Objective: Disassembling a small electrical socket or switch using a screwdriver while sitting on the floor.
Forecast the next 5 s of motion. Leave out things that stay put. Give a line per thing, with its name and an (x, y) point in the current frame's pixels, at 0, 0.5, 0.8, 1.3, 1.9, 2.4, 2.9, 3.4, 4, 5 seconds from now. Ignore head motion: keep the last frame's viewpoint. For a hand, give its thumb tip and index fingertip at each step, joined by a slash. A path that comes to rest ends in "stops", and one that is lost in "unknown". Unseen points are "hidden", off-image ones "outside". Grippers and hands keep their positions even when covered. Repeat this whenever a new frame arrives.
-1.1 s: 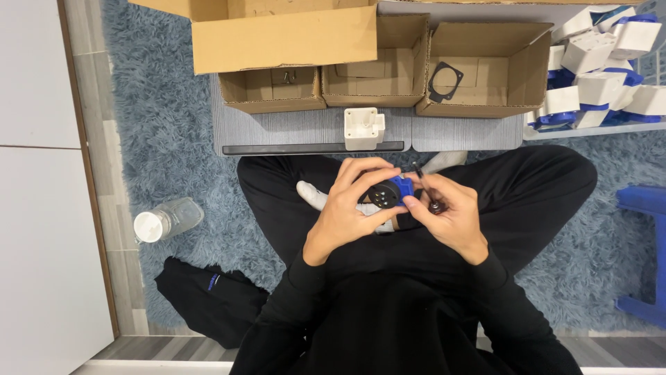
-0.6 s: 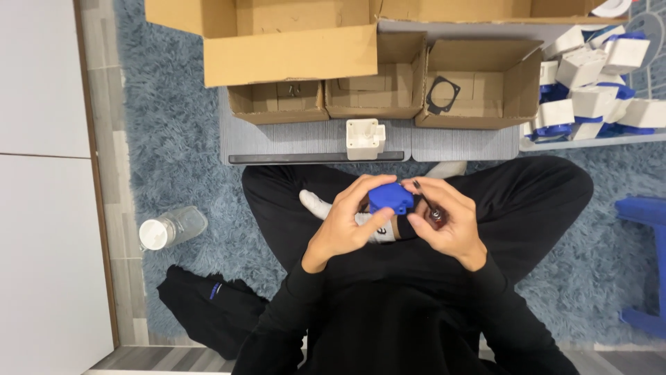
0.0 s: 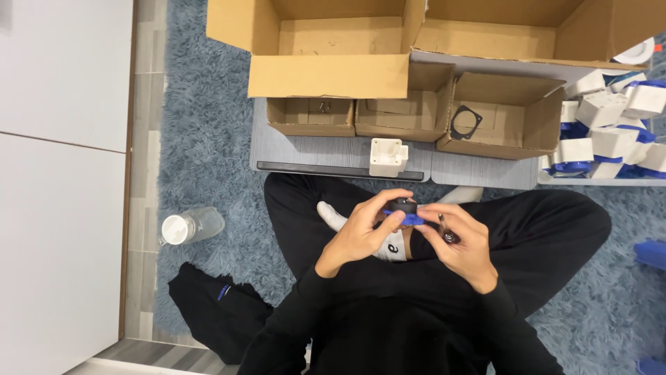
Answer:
blue and black socket insert: (404, 211) (347, 111) (326, 14) (300, 30) stops
white socket housing: (387, 157) (387, 157) (387, 157) (387, 157) (387, 157) (387, 157) (391, 163) (416, 190) (421, 202) (416, 205)
orange-handled screwdriver: (446, 230) (463, 183) (470, 172) (473, 168) (477, 168) (486, 169) stops
left hand: (400, 214)/(410, 193) (361, 129)/(348, 105) (329, 34)/outside (461, 44)/(459, 27) (429, 64)/(426, 54) (389, 170)/(373, 145) (400, 177)/(376, 147) (402, 213)/(402, 169) (406, 214)/(410, 176) (409, 221)/(412, 173)
right hand: (416, 224)/(418, 215) (462, 186)/(452, 175) (474, 177)/(444, 162) (471, 167)/(447, 162) (466, 164)/(455, 162) (464, 166)/(465, 159) (439, 182)/(440, 173) (413, 215)/(449, 163) (411, 224)/(446, 179) (414, 228)/(436, 186)

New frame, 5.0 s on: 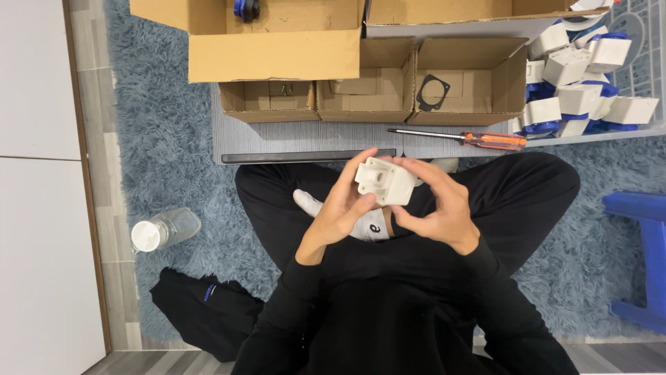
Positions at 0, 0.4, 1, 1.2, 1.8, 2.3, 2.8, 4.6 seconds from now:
white socket housing: (386, 182) (384, 175) (386, 186) (394, 181) (393, 174) (391, 170) (382, 196) (388, 17)
left hand: (380, 199)/(379, 149) (372, 193)/(371, 154) (367, 184)/(379, 156) (384, 195)/(379, 154) (373, 187)/(375, 138) (382, 183)/(383, 143) (374, 210)/(375, 165) (346, 199)/(349, 192)
right hand: (387, 206)/(404, 160) (391, 211)/(396, 156) (402, 202)/(405, 195) (404, 210)/(421, 176) (422, 206)/(443, 160) (424, 223)/(441, 151) (394, 220)/(388, 191) unknown

